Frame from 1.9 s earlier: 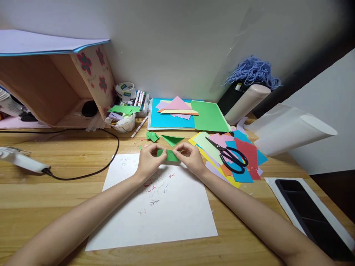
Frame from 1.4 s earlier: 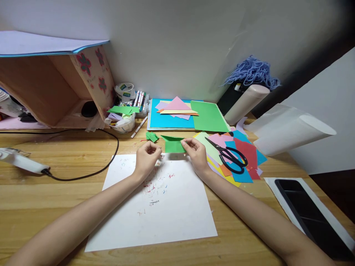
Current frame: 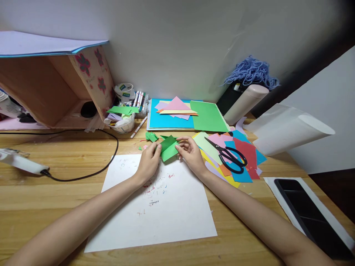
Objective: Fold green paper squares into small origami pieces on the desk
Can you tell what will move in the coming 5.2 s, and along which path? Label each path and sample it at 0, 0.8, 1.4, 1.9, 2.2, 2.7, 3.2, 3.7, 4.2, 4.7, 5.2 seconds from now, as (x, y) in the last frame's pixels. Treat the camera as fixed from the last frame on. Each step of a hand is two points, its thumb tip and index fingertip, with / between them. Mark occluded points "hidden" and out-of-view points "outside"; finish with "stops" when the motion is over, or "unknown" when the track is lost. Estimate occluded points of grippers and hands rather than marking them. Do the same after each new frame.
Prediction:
small green paper square: (169, 149) (167, 154) (164, 155) stops
left hand: (161, 145)/(164, 150) (171, 162)/(165, 163) (164, 163)/(160, 168) (163, 162)/(157, 165) (163, 162)/(157, 165) (163, 162)/(157, 165) (161, 163)/(157, 158) (158, 165)/(157, 162) stops
right hand: (177, 146)/(178, 142) (171, 161)/(170, 162) (169, 160)/(172, 162) (169, 159)/(175, 159) (169, 159)/(175, 159) (169, 158)/(176, 159) (170, 158)/(178, 160) (172, 159)/(173, 158) (169, 167)/(161, 169) (169, 165)/(167, 168) (179, 158)/(178, 165)

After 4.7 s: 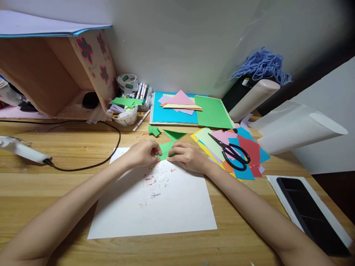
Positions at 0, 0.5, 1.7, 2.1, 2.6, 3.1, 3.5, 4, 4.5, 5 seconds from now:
small green paper square: (166, 151) (167, 150) (166, 151) (167, 151) (170, 150) (171, 156) (170, 158) stops
left hand: (159, 159)/(159, 155) (159, 159)/(159, 156) (160, 159)/(162, 154) (159, 159)/(162, 154) (168, 158)/(163, 155) (170, 148)/(168, 153) (166, 150)/(164, 151) (166, 151)/(167, 153) (165, 151)/(168, 153) (164, 153)/(167, 154)
right hand: (172, 159)/(169, 162) (182, 152)/(180, 159) (169, 157)/(171, 154) (179, 153)/(172, 155) (173, 159)/(171, 154) (176, 147)/(176, 150) (174, 149)/(176, 151) (176, 152)/(171, 154) (175, 154)/(170, 156) (175, 155)/(171, 157)

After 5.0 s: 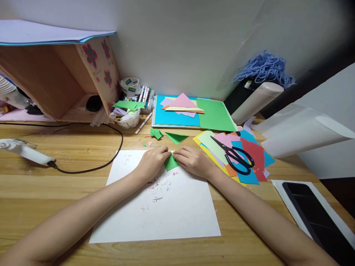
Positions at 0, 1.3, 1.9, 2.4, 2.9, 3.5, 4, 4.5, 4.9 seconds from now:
left hand: (166, 156)/(169, 157) (166, 160)/(167, 162) (165, 161)/(166, 164) (165, 161)/(166, 164) (165, 160)/(167, 162) (170, 154)/(164, 151) (171, 155)/(164, 151) (172, 156)/(167, 152) (171, 157)/(173, 156)
right hand: (178, 158)/(173, 160) (177, 160)/(177, 161) (178, 161)/(179, 162) (181, 159)/(186, 164) (183, 157)/(192, 164) (179, 158)/(177, 156) stops

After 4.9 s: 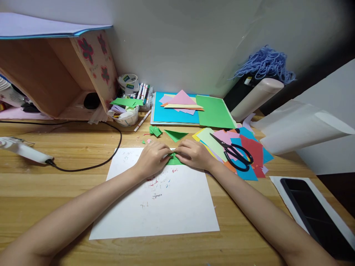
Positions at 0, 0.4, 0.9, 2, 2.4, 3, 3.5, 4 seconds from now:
left hand: (170, 155)/(172, 154) (172, 157)/(172, 156) (173, 158)/(172, 158) (170, 160)/(170, 161) (169, 159)/(171, 160) (174, 161)/(166, 166) (172, 157)/(164, 165) (171, 156)/(168, 157)

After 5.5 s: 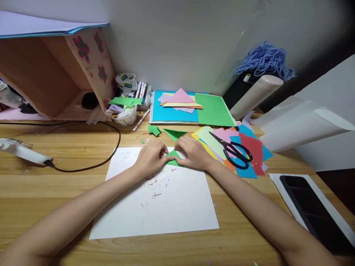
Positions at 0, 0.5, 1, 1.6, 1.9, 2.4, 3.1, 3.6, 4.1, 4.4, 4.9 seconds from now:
left hand: (176, 157)/(165, 154) (169, 150)/(167, 151) (170, 157)/(167, 160) (171, 154)/(167, 154) (170, 153)/(166, 154) (170, 152)/(166, 154) (170, 151)/(165, 155) (170, 151)/(165, 155) (170, 152)/(163, 153) (170, 152)/(166, 149) (172, 155)/(167, 154)
right hand: (175, 157)/(177, 151) (178, 151)/(180, 152) (177, 158)/(178, 159) (177, 153)/(178, 155) (177, 152)/(178, 154) (176, 152)/(179, 154) (175, 151)/(179, 152) (174, 150)/(179, 152) (175, 150)/(179, 152) (175, 150)/(179, 153) (175, 154)/(177, 153)

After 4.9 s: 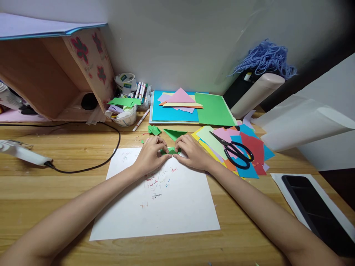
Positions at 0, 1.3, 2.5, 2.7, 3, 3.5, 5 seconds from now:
left hand: (172, 155)/(167, 154) (170, 152)/(165, 156) (167, 153)/(170, 150) (167, 153)/(170, 150) (165, 152)/(170, 149) (163, 153)/(170, 149) (170, 148)/(173, 149)
right hand: (175, 155)/(177, 153) (174, 151)/(180, 155) (177, 154)/(178, 157) (179, 152)/(180, 158) (181, 153)/(181, 158) (184, 153)/(181, 157) (178, 150)/(175, 147)

